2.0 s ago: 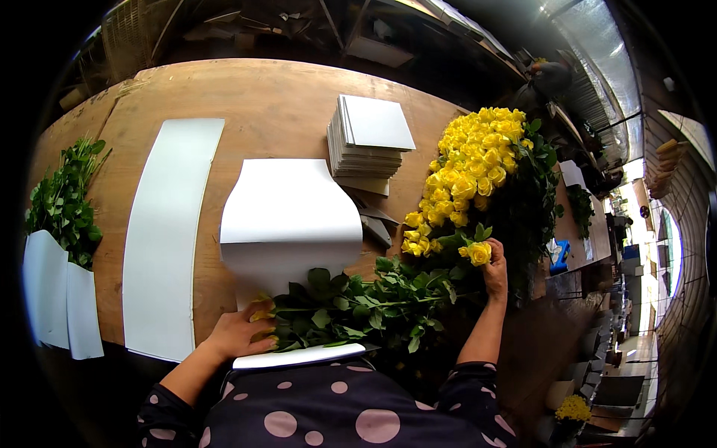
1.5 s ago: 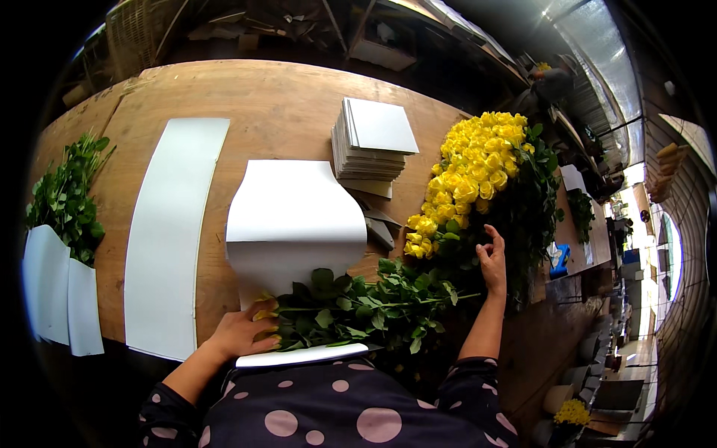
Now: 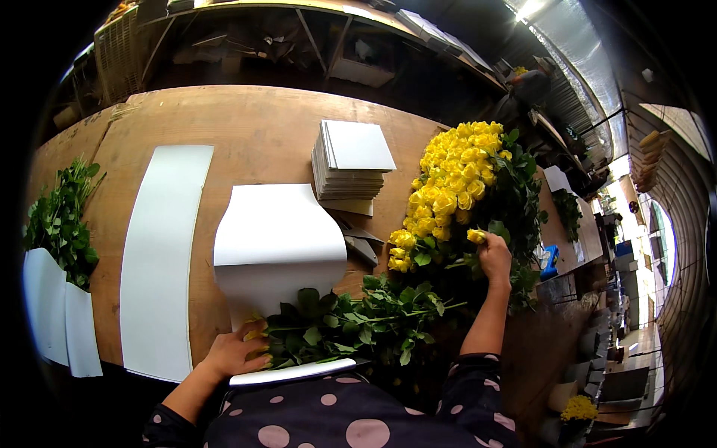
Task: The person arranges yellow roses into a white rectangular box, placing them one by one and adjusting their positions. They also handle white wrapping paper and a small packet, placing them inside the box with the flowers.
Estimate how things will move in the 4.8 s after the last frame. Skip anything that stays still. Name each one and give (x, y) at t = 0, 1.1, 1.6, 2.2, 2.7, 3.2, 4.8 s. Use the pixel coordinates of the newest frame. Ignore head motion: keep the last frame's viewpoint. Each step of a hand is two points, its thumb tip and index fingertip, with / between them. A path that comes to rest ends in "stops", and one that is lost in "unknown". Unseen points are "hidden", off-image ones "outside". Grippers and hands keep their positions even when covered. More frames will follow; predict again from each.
small bunch of yellow roses: (476, 236) (539, 273) (620, 386) (487, 352) hidden hidden hidden
small bunch of yellow roses: hidden hidden hidden (453, 238) (459, 240) (506, 306) (494, 282)
right hand: (487, 240)/(486, 230) (532, 273)/(539, 271) (603, 357)/(601, 355) (488, 361)/(492, 355) (465, 254)/(469, 248) (504, 309)/(509, 293) (488, 282)/(491, 274)

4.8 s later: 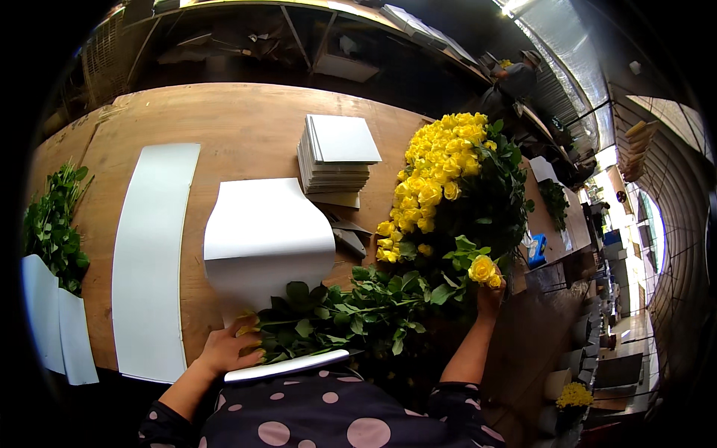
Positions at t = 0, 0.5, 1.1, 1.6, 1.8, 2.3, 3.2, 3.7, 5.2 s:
small bunch of yellow roses: (484, 271) (595, 350) (478, 275) hidden hidden hidden hidden hidden hidden
small bunch of yellow roses: hidden hidden hidden (421, 244) (451, 233) (530, 276) (538, 291) (306, 296) (249, 300)
left hand: (260, 356)/(259, 341) (258, 354)/(256, 340) (259, 354)/(258, 340) (257, 355)/(256, 340) (251, 355)/(249, 339) (252, 350)/(250, 333) (261, 351)/(257, 336) (270, 349)/(269, 331) (269, 353)/(270, 328)
right hand: (479, 271)/(481, 263) (578, 343)/(584, 340) (481, 283)/(483, 276) (434, 249)/(430, 234) (453, 235)/(456, 225) (518, 274)/(525, 267) (540, 282)/(538, 268) (326, 297)/(325, 285) (276, 301)/(265, 289)

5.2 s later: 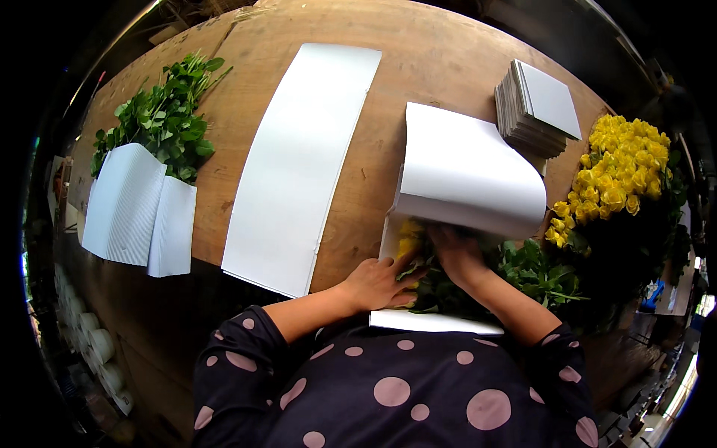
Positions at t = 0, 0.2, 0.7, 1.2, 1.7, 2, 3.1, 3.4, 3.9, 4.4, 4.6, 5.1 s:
white corrugated wrapping sheet: (470, 190) (470, 190) (465, 193) (462, 191) (463, 190) (460, 187) (454, 242) (447, 247) (459, 249) (445, 266) (437, 272) (427, 260)
left hand: (413, 298)/(426, 272) (412, 299)/(423, 275) (387, 227)/(384, 221) (385, 222)/(383, 222) (408, 250)/(416, 240) (407, 250)/(415, 239) (411, 240)/(414, 230) (407, 243)/(414, 233) (424, 256)/(423, 251) (472, 321)/(447, 309) (471, 335)/(444, 317) (449, 338)/(423, 316)
right hand: (440, 244)/(432, 227) (438, 246)/(431, 228) (439, 245)/(427, 222) (442, 244)/(425, 218) (435, 241)/(429, 227) (469, 222)/(469, 206) (433, 268)/(433, 214) (431, 274)/(429, 220) (425, 276)/(423, 229) (425, 272)/(423, 223) unknown

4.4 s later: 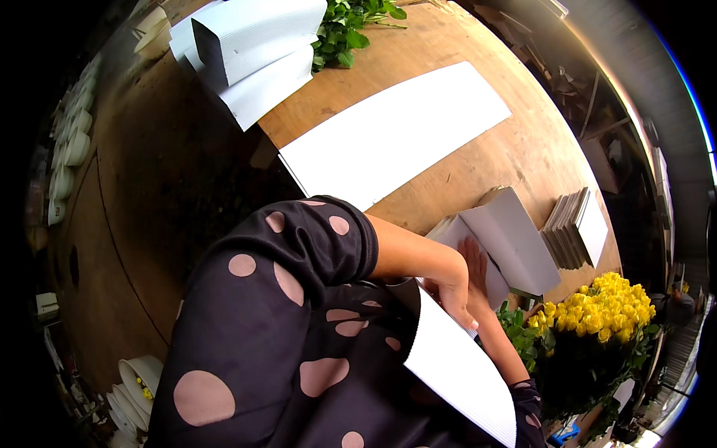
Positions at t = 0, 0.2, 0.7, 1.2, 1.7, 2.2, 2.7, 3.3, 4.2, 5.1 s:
white corrugated wrapping sheet: (459, 286) (459, 282) (450, 271) (464, 270) (462, 265) (460, 264) (462, 262) (450, 268) (458, 273) (472, 266)
yellow rose: hidden hidden hidden hidden hidden hidden hidden hidden (575, 400) (444, 269)
left hand: (475, 330)/(443, 318) (468, 342)/(440, 323) (437, 341)/(421, 313) (418, 310)/(414, 304) (408, 303)/(412, 300) (415, 308)/(411, 302) (416, 294)/(421, 295) (405, 290)/(417, 293) (414, 290)/(426, 296) (443, 287)/(450, 277)

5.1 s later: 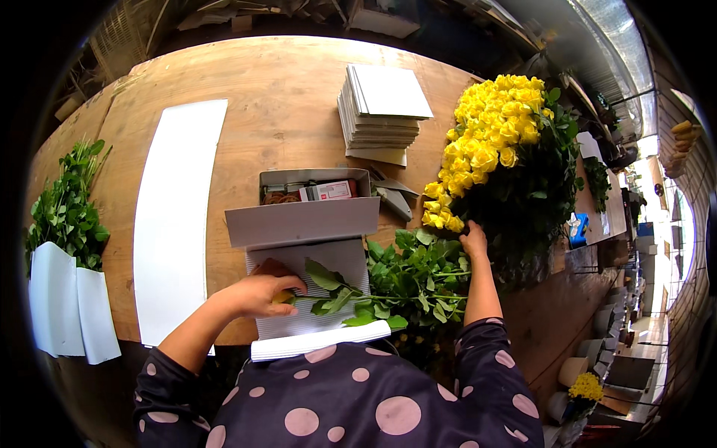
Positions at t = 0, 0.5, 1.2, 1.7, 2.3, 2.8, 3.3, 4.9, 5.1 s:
yellow rose: (287, 298) (290, 295) (300, 294) (303, 297) (292, 314) hidden hidden hidden hidden
yellow rose: (455, 225) (534, 238) (286, 320) (288, 318) (284, 332) stops
left hand: (299, 314)/(303, 293) (300, 311)/(303, 292) (289, 286)/(310, 286) (297, 289)/(308, 288) (300, 326)/(295, 300) (296, 328)/(289, 304) stops
right hand: (465, 232)/(468, 225) (531, 241)/(534, 231) (313, 318)/(317, 311) (317, 315)/(317, 295) (310, 324)/(316, 309) (463, 225)/(460, 216) (458, 224)/(459, 214) (511, 229)/(514, 223) (518, 228)/(520, 223)

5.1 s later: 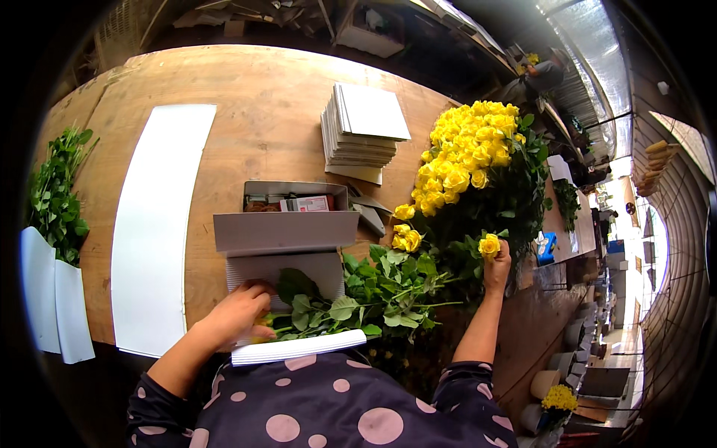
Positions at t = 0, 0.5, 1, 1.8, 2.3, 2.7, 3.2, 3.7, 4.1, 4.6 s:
yellow rose: (490, 244) (510, 242) (502, 253) (569, 326) hidden hidden hidden hidden hidden hidden
pair of yellow roses: hidden hidden hidden hidden hidden (424, 215) (471, 229) (498, 249) hidden hidden
yellow rose: (478, 179) (478, 179) (478, 179) (478, 179) (478, 179) (478, 179) (478, 179) (478, 179) (478, 179) (511, 199)
right hand: (485, 245)/(488, 241) (503, 240)/(509, 235) (486, 253)/(501, 242) (558, 322)/(576, 323) (429, 247)/(431, 237) (429, 227)/(434, 221) (464, 232)/(465, 223) (492, 246)/(494, 236) (461, 209)/(463, 197) (503, 203)/(505, 197)

